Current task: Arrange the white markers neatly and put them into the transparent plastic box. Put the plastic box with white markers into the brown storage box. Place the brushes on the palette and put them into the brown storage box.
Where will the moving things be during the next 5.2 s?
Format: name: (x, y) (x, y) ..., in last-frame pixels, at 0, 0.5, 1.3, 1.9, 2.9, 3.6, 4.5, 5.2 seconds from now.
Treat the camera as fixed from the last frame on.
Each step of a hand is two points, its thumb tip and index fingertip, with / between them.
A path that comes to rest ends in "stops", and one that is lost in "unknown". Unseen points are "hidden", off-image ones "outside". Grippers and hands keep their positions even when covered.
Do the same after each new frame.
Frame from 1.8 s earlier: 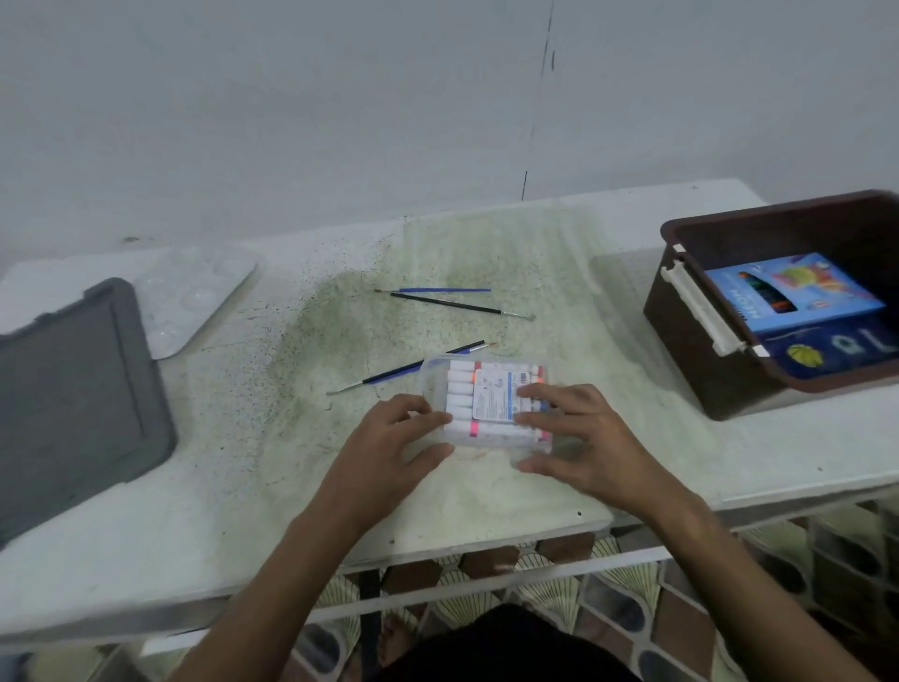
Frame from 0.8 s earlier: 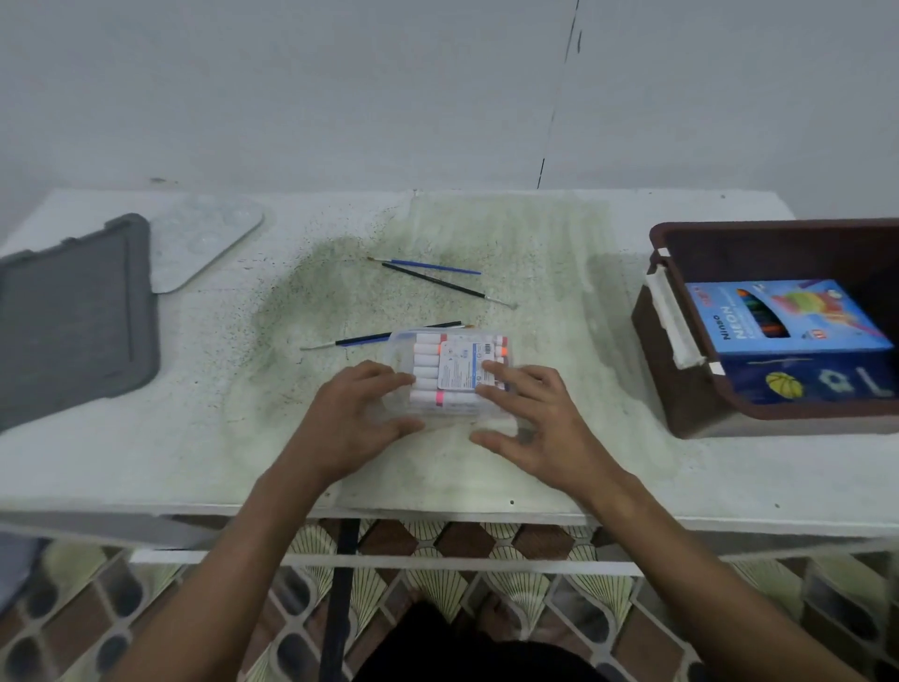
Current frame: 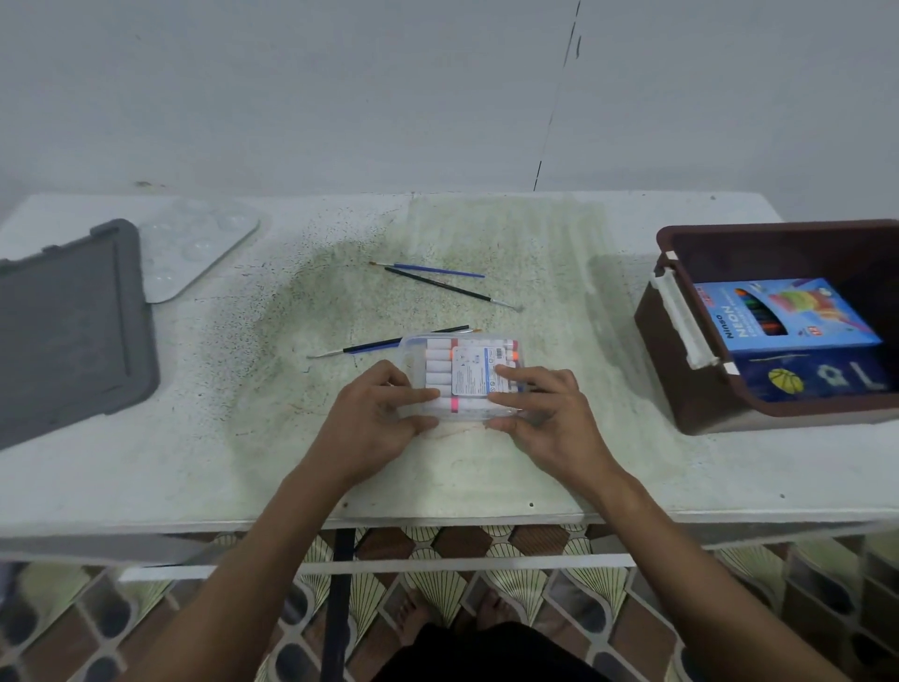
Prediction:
clear plastic box of white markers: (461, 375) (461, 374) (575, 254) (879, 292) (823, 355) (799, 353) stops
blue paintbrush: (379, 346) (379, 346) (379, 346) (379, 346) (379, 346) (379, 346) (391, 427) (394, 349)
left hand: (435, 420)/(435, 390) (436, 419)/(438, 390) (482, 205)/(495, 177) (834, 349)/(798, 265) (818, 375)/(742, 303) (549, 299)/(544, 277) (341, 414)/(345, 411) (255, 309)/(252, 297)
right hand: (489, 423)/(490, 394) (492, 420)/(496, 392) (627, 259)/(656, 176) outside (887, 375)/(830, 294) (647, 278)/(627, 245) (406, 443)/(400, 442) (326, 309)/(326, 296)

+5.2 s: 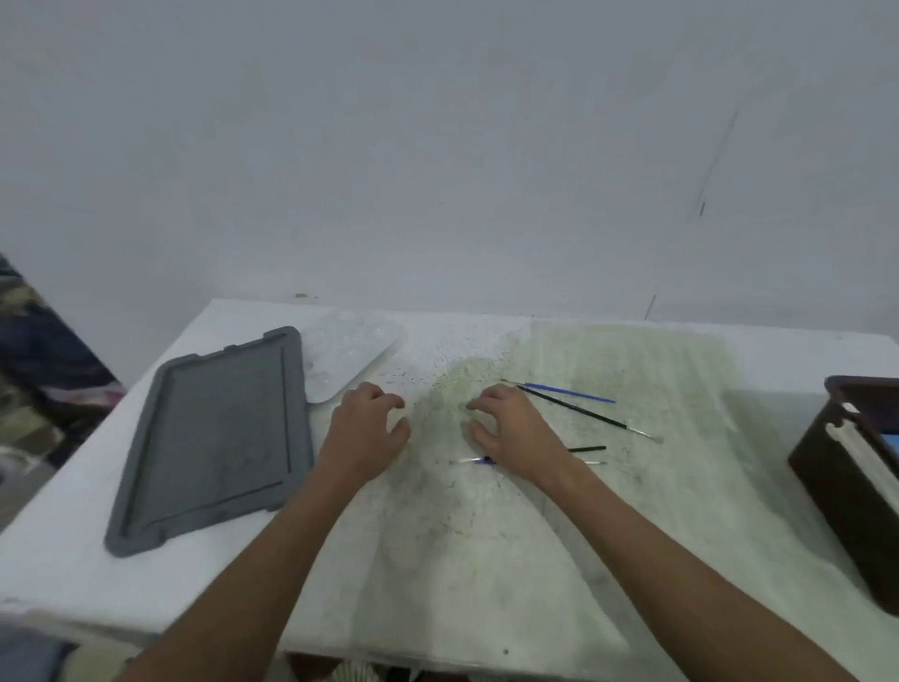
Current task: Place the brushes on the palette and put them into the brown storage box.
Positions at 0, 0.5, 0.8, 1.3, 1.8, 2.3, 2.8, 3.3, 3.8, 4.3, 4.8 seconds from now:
white paint palette: (341, 352) (349, 348) (347, 345) (440, 345) (562, 459) (577, 541) stops
blue paintbrush: (492, 461) (492, 461) (492, 461) (492, 461) (492, 461) (492, 461) (492, 461) (540, 450) (537, 458) (538, 448) (575, 494)
black paintbrush: (576, 450) (576, 450) (576, 450) (576, 450) (576, 450) (576, 450) (576, 450) (547, 446) (548, 448) (548, 438) (592, 488)
blue paintbrush: (562, 391) (562, 391) (562, 391) (562, 391) (562, 391) (562, 391) (562, 391) (559, 392) (561, 395) (562, 399) (576, 435)
black paintbrush: (587, 412) (587, 412) (587, 412) (587, 412) (587, 412) (587, 412) (587, 412) (570, 399) (569, 399) (573, 400) (583, 437)
left hand: (406, 418)/(400, 405) (333, 389)/(312, 369) (334, 391)/(328, 382) (417, 378)/(386, 346) (501, 474)/(493, 428) (518, 551)/(514, 504) (495, 469)/(493, 441) (507, 446)/(505, 443) (501, 439)/(501, 441) (504, 430)/(504, 431) (532, 462)/(539, 464)
right hand: (471, 423)/(468, 409) (376, 356)/(387, 325) (365, 352)/(380, 319) (472, 354)/(485, 318) (623, 508)/(629, 435) (660, 575)/(650, 521) (623, 440)/(618, 420) (596, 408)/(591, 396) (605, 408)/(598, 413) (605, 415)/(606, 420) (625, 461)/(619, 461)

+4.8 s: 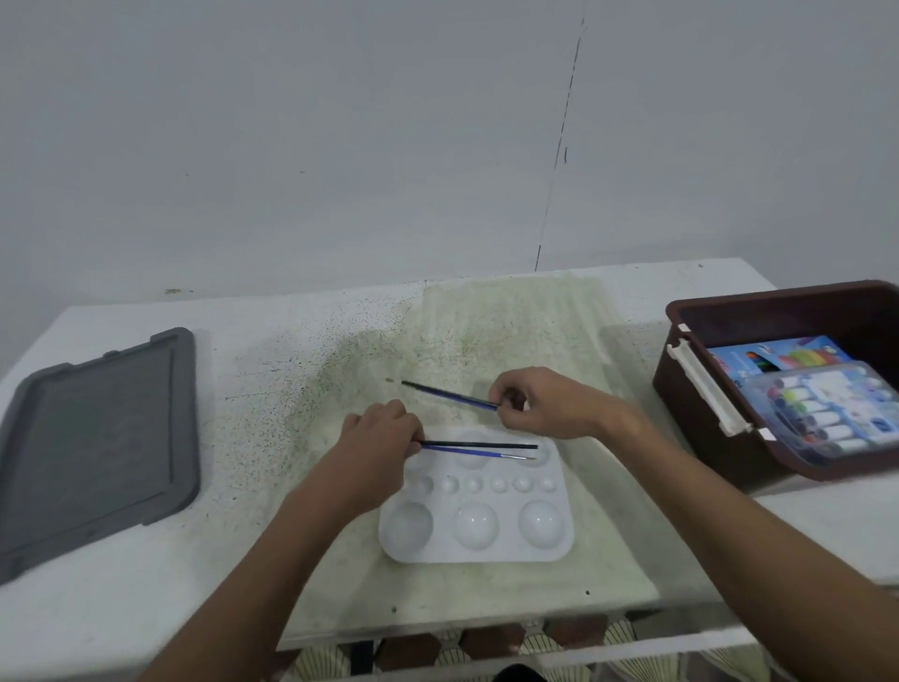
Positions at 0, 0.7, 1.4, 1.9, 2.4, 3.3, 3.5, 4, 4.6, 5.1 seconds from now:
white paint palette: (476, 492) (476, 492) (476, 492) (477, 496) (475, 497) (673, 347) (808, 341) (860, 356) (839, 378) (840, 376)
blue paintbrush: (472, 451) (464, 487) (478, 485) (478, 490) (478, 492) (645, 349) (759, 341) (802, 355) (778, 377) (769, 369)
black paintbrush: (466, 444) (462, 466) (476, 479) (471, 484) (470, 489) (629, 343) (740, 336) (793, 353) (773, 373) (766, 366)
blue paintbrush: (449, 397) (479, 470) (486, 480) (479, 481) (473, 481) (702, 330) (852, 329) outside (882, 369) (871, 363)
black paintbrush: (461, 397) (484, 502) (499, 498) (487, 498) (469, 498) outside outside outside outside outside
left hand: (415, 429)/(424, 430) (447, 484)/(451, 432) (441, 486)/(450, 472) (417, 499)/(418, 470) (414, 494)/(420, 479) (638, 332)/(620, 327) (769, 347)/(744, 320) (831, 365)/(802, 352) (807, 382)/(776, 372) (787, 376)/(761, 370)
right hand: (503, 413)/(498, 414) (495, 492)/(487, 466) (528, 488)/(520, 460) (542, 495)/(534, 459) (535, 494)/(528, 456) (745, 341)/(727, 324) (883, 335)/(865, 318) outside/(893, 334) outside/(865, 352) (897, 368)/(865, 353)

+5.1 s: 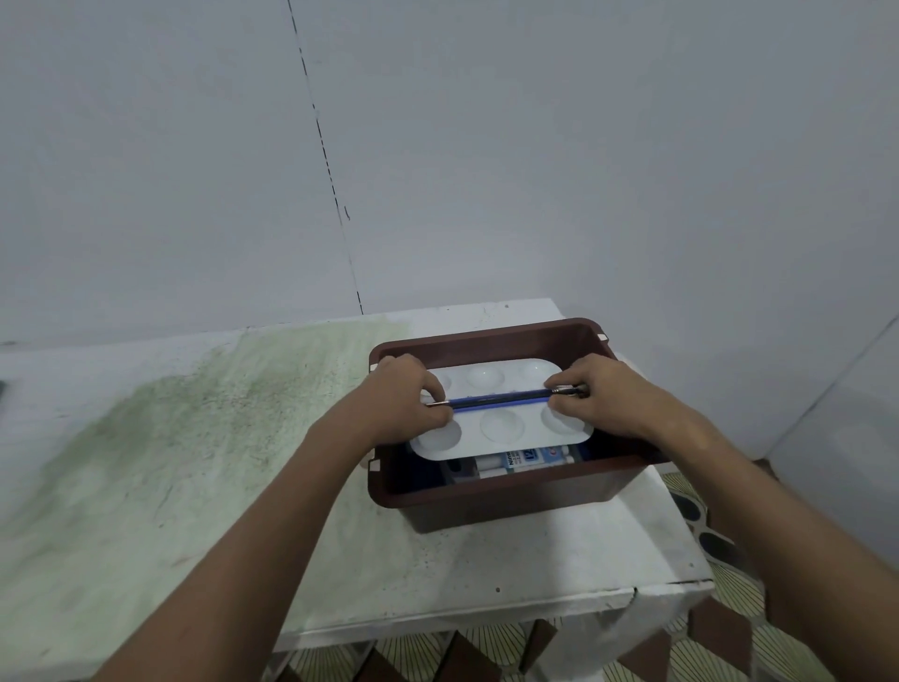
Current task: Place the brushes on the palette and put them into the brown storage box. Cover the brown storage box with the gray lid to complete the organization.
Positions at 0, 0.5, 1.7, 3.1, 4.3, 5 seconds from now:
white paint palette: (499, 408) (498, 408) (476, 408) (476, 408) (476, 408) hidden
gray plastic lid: outside outside outside outside (228, 301) (512, 383)
left hand: (450, 409)/(444, 404) (450, 409)/(437, 396) (348, 362)/(350, 347) outside (61, 335)/(24, 301) (455, 391)/(409, 370)
right hand: (552, 399)/(543, 386) (547, 401)/(542, 377) (401, 357)/(397, 337) outside (186, 320)/(232, 242) (575, 418)/(594, 332)

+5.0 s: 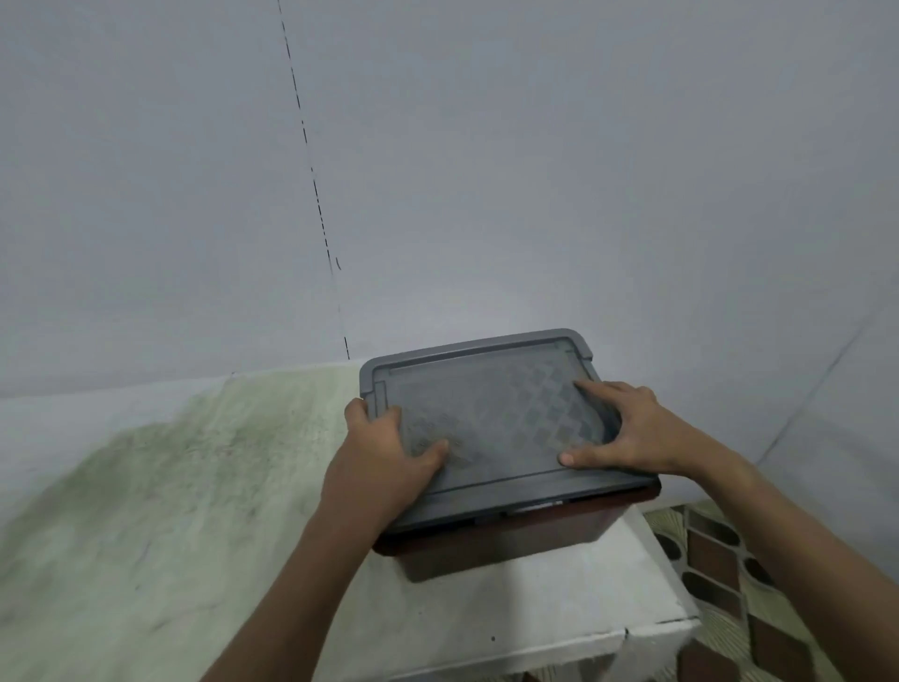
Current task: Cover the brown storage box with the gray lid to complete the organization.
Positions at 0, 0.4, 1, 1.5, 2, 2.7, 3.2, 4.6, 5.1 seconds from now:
gray plastic lid: (499, 425) (507, 437) (511, 451) (513, 463) (510, 464) (506, 458) (487, 451) outside outside
brown storage box: (508, 527) (508, 527) (508, 527) (508, 527) (508, 527) (507, 537) (495, 532) (1, 588) (55, 483)
left hand: (451, 435)/(404, 415) (446, 441)/(400, 420) (446, 458)/(400, 429) (396, 480)/(379, 483) (407, 466)/(375, 430) (410, 465)/(379, 420) (407, 457)/(381, 413) outside outside
right hand: (564, 459)/(576, 377) (561, 459)/(578, 391) (575, 475)/(585, 404) (591, 445)/(611, 388) (586, 449)/(594, 384) (590, 442)/(601, 397) (578, 446)/(586, 397) outside/(50, 454) (29, 454)/(118, 379)

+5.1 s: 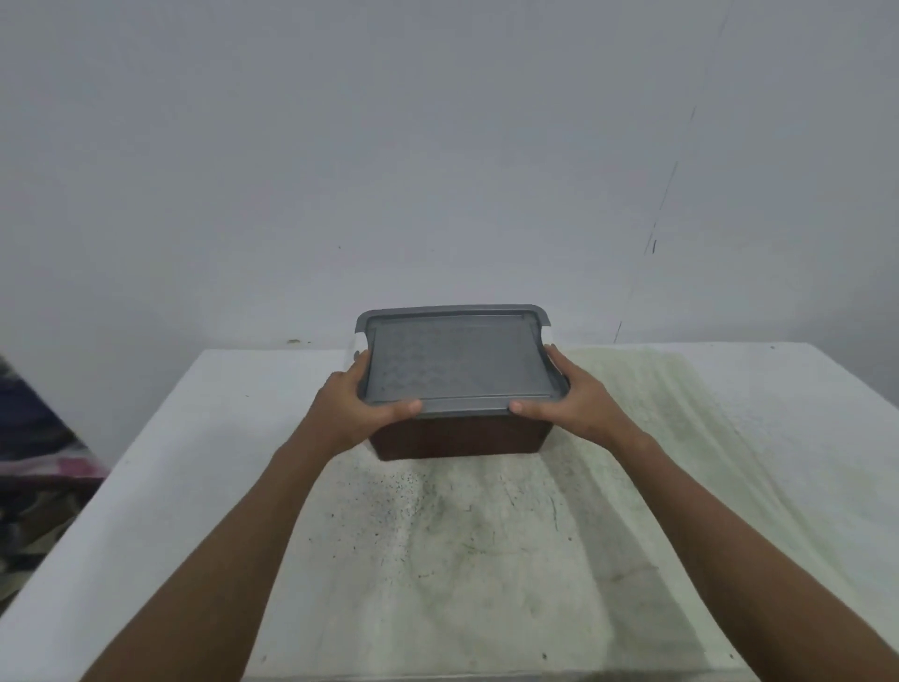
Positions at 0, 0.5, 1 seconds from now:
gray plastic lid: (457, 359) (450, 319) (448, 317)
brown storage box: (461, 433) (452, 384) (449, 382)
left hand: (424, 403)/(392, 353) (418, 350)/(379, 312) (416, 346)/(371, 317)
right hand: (513, 407)/(540, 345) (496, 358)/(523, 311) (494, 358)/(532, 316)

